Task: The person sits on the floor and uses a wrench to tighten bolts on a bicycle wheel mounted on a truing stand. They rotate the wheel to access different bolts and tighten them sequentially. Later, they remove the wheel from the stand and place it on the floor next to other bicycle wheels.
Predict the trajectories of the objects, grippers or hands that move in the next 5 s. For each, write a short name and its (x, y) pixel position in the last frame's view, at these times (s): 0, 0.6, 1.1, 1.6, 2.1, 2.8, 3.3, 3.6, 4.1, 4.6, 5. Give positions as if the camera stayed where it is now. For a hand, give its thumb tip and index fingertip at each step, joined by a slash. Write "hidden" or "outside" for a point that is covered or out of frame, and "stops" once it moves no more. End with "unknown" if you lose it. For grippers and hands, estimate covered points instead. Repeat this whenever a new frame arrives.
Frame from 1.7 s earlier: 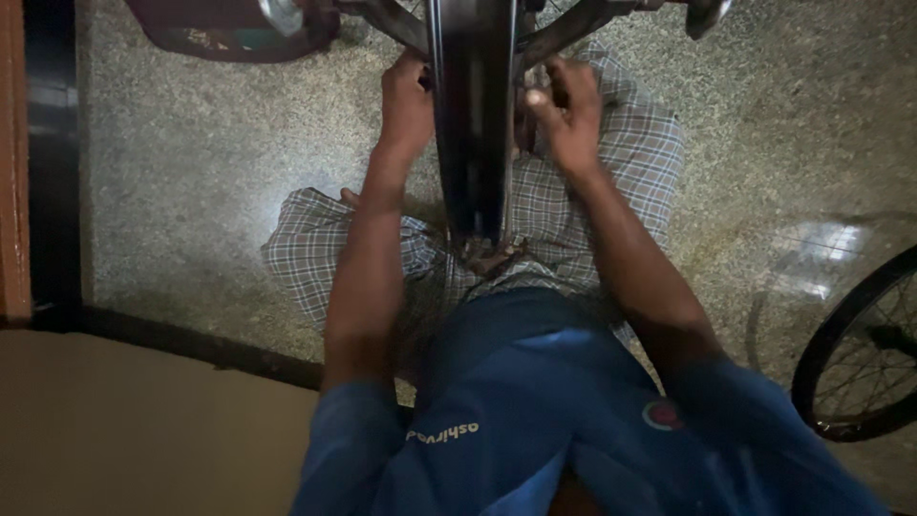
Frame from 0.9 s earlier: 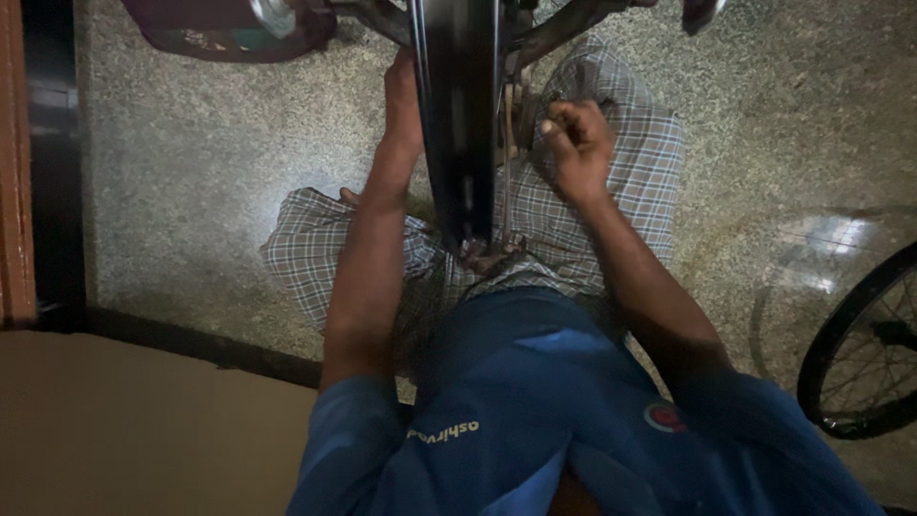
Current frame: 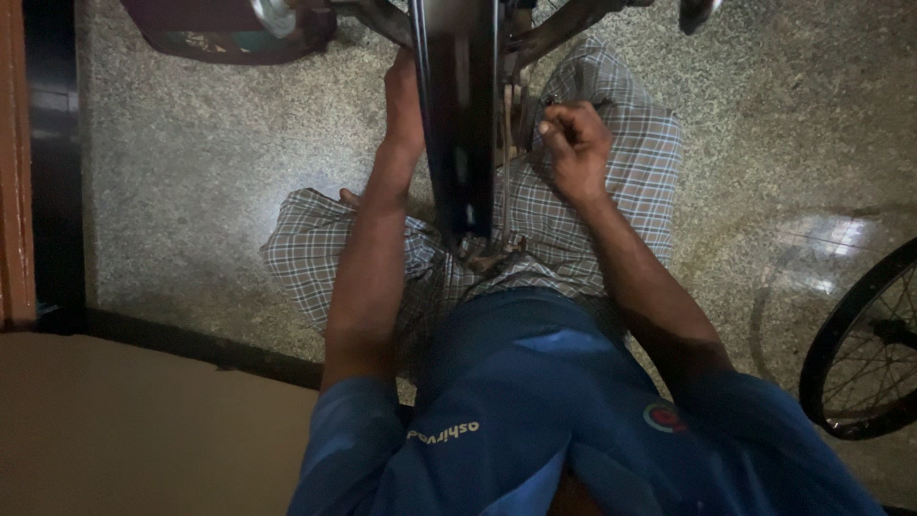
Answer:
black spoked wheel rim: (458, 100) (455, 101) (456, 94) (456, 102) (459, 104) (456, 100) (452, 99) (449, 102) (460, 62) (439, 22) (438, 5)
small ring-shaped metal spoke wrench: (550, 106) (524, 158) hidden hidden hidden (505, 131) (495, 140) hidden hidden hidden hidden
left hand: (446, 60)/(449, 52) (446, 60)/(447, 52) (444, 59)/(448, 49) (442, 57)/(450, 59) (446, 62)/(448, 56) (468, 152)/(458, 128) (468, 160)/(473, 141) (467, 164)/(470, 153) (421, 220)/(431, 174) (386, 180)/(408, 161) (429, 176)/(392, 119)
right hand: (546, 125)/(548, 121) (526, 162)/(527, 158) (500, 197)/(485, 170) (483, 246)/(487, 220) (513, 209)/(506, 203) (516, 130)/(511, 115) (489, 145)/(473, 139) (495, 152)/(486, 152) (482, 183)/(452, 173) (478, 163)/(422, 110) (428, 137)/(489, 147)

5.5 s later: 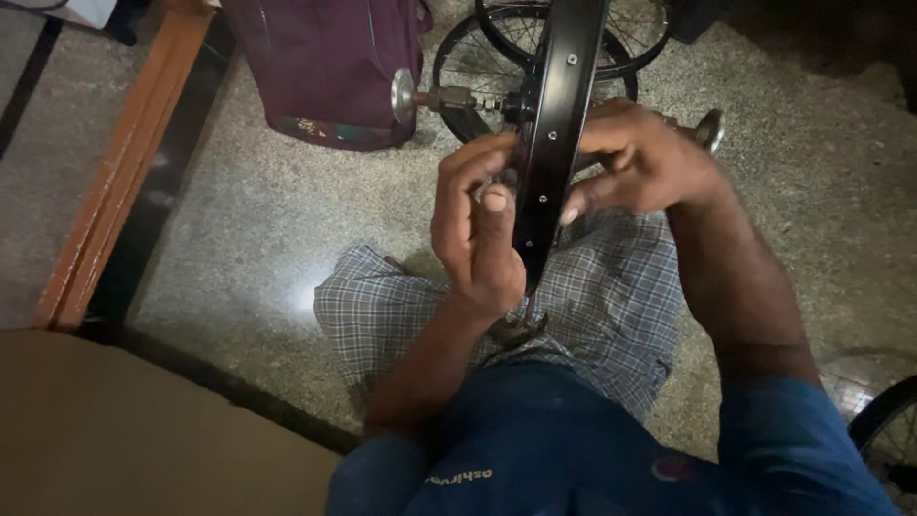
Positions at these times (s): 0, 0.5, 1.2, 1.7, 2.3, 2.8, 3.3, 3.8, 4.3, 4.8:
black spoked wheel rim: (560, 103) (559, 98) (573, 105) (576, 100) (566, 106) (558, 106) (573, 103) (567, 99) (582, 101) (578, 114)
left hand: (493, 195)/(509, 160) (536, 228)/(521, 194) (541, 252)/(536, 228) (546, 257)/(540, 238) (524, 226)/(514, 187) (542, 214)/(525, 185) (547, 215)/(523, 190) (544, 219)/(524, 199) (550, 234)/(531, 214) (550, 246)/(526, 228)
right hand: (568, 208)/(544, 176) (515, 161)/(517, 142) (590, 131)/(584, 112) (539, 149)/(577, 126) (596, 143)/(606, 143) (565, 175)/(538, 165) (544, 168)/(572, 177) (571, 214)/(571, 166) (591, 236)/(551, 184) (541, 204)/(527, 190)

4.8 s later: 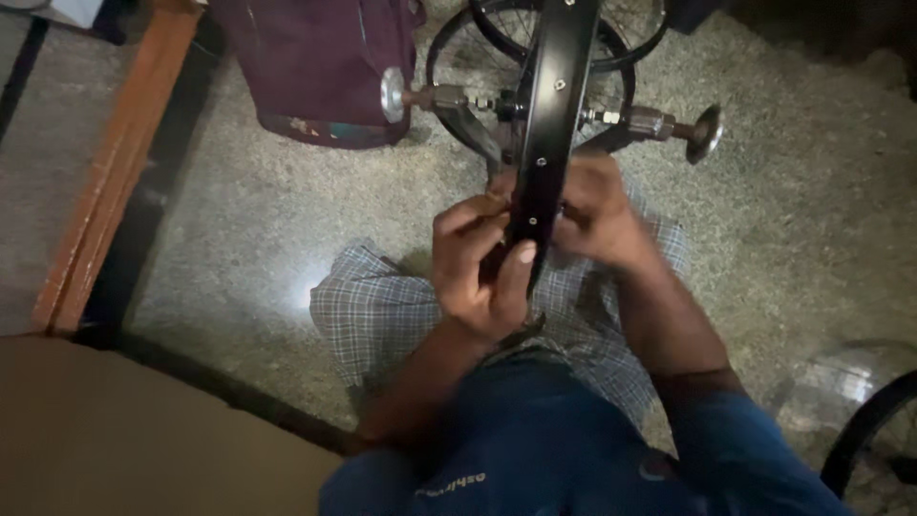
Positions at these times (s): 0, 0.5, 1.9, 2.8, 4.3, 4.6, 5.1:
black spoked wheel rim: (555, 107) (530, 125) (505, 149) (502, 154) (504, 158) stops
small ring-shaped metal spoke wrench: hidden (613, 182) (565, 226) (570, 223) (567, 228) (536, 255) (530, 274)
left hand: (530, 244)/(505, 226) (519, 54)/(534, 23) (487, 163)/(479, 149) (489, 164)/(480, 160) (491, 163)/(484, 159) stops
right hand: (521, 200)/(506, 186) (609, 202)/(615, 187) (564, 237)/(571, 232) (569, 231)/(571, 226) (568, 232)/(565, 222) (531, 262)/(532, 257) (514, 281)/(516, 264)

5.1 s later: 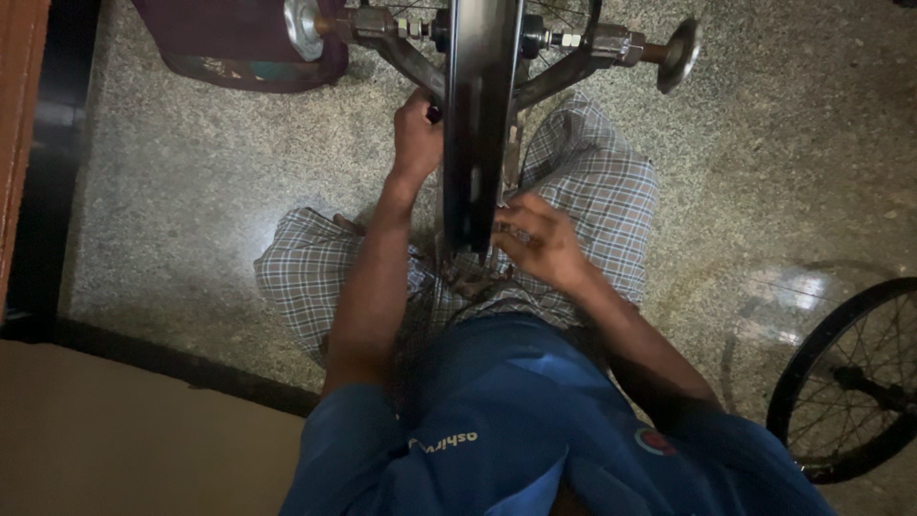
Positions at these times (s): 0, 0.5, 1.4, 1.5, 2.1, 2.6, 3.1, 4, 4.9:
black spoked wheel rim: (479, 100) (482, 102) (478, 106) (479, 106) (466, 100) (480, 94) (478, 70) (495, 56) (495, 48)
small ring-shaped metal spoke wrench: (506, 229) (503, 241) (497, 268) (497, 268) (506, 221) (513, 184) (500, 164) hidden outside
left hand: (461, 100)/(451, 93) (463, 102)/(452, 96) (460, 102)/(452, 94) (459, 102)/(452, 92) (451, 134)/(444, 118) (453, 241)/(460, 216) (455, 205)/(449, 157) (437, 204)/(439, 155) (467, 204)/(457, 153)
right hand: (489, 237)/(490, 219) (492, 224)/(489, 229) (469, 284)/(487, 254) (472, 284)/(491, 258) (502, 236)/(496, 223) (518, 189)/(526, 193) (507, 169)/(490, 153) (473, 154)/(522, 167) (546, 2)/outside

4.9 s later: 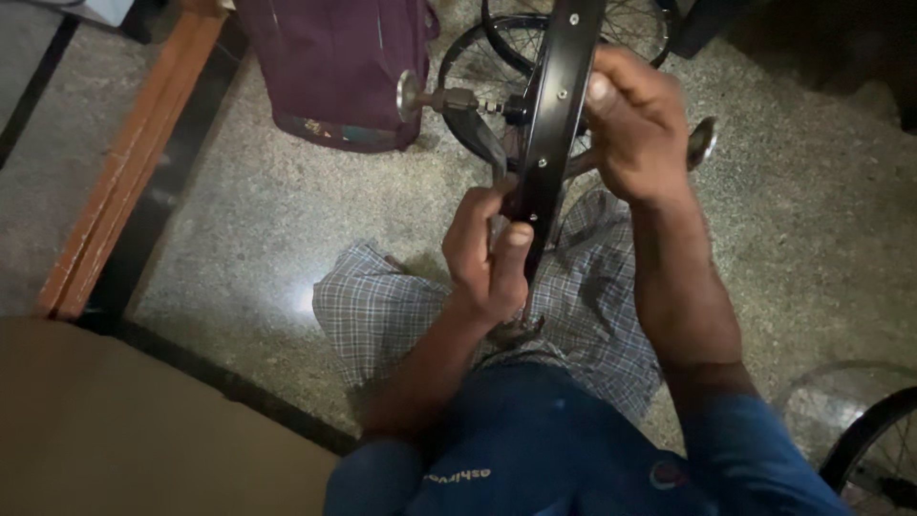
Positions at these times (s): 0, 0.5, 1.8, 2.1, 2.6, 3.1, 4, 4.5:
black spoked wheel rim: (556, 115) (565, 107) (558, 109) (570, 105) (601, 101) (604, 111) (615, 114) (557, 154)
small ring-shaped metal spoke wrench: (593, 82) hidden hidden hidden (624, 185) (627, 186) (597, 208) (583, 219)
left hand: (523, 224)/(517, 188) (531, 238)/(521, 201) (516, 201)/(515, 160) (532, 198)/(526, 154) outside (492, 226)/(501, 238) (502, 236)/(500, 234) (498, 246)/(494, 249)
right hand: (597, 87)/(567, 77) (520, 105)/(572, 99) (525, 183)/(546, 159) (536, 190)/(569, 190) (635, 197)/(630, 195) (630, 189)/(621, 190) (595, 215)/(590, 214) (572, 227)/(579, 208)

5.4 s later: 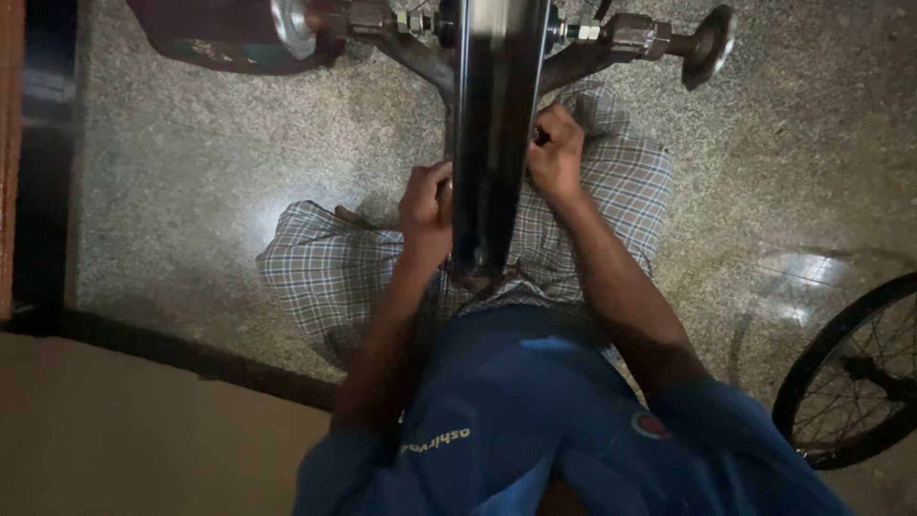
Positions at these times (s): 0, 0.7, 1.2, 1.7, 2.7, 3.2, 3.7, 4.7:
left hand: (452, 180)/(452, 163) (465, 204)/(457, 169) (480, 220)/(469, 175) (483, 212)/(477, 186) (486, 215)/(480, 182) (481, 219)/(480, 204) (478, 272)/(459, 244) (483, 239)/(480, 226)
right hand: (518, 128)/(531, 130) (521, 125)/(532, 128) (528, 126)/(532, 133) (524, 125)/(532, 131) (539, 121)/(532, 130) (523, 118)/(528, 128) (520, 127)/(525, 122) (539, 118)/(544, 118)

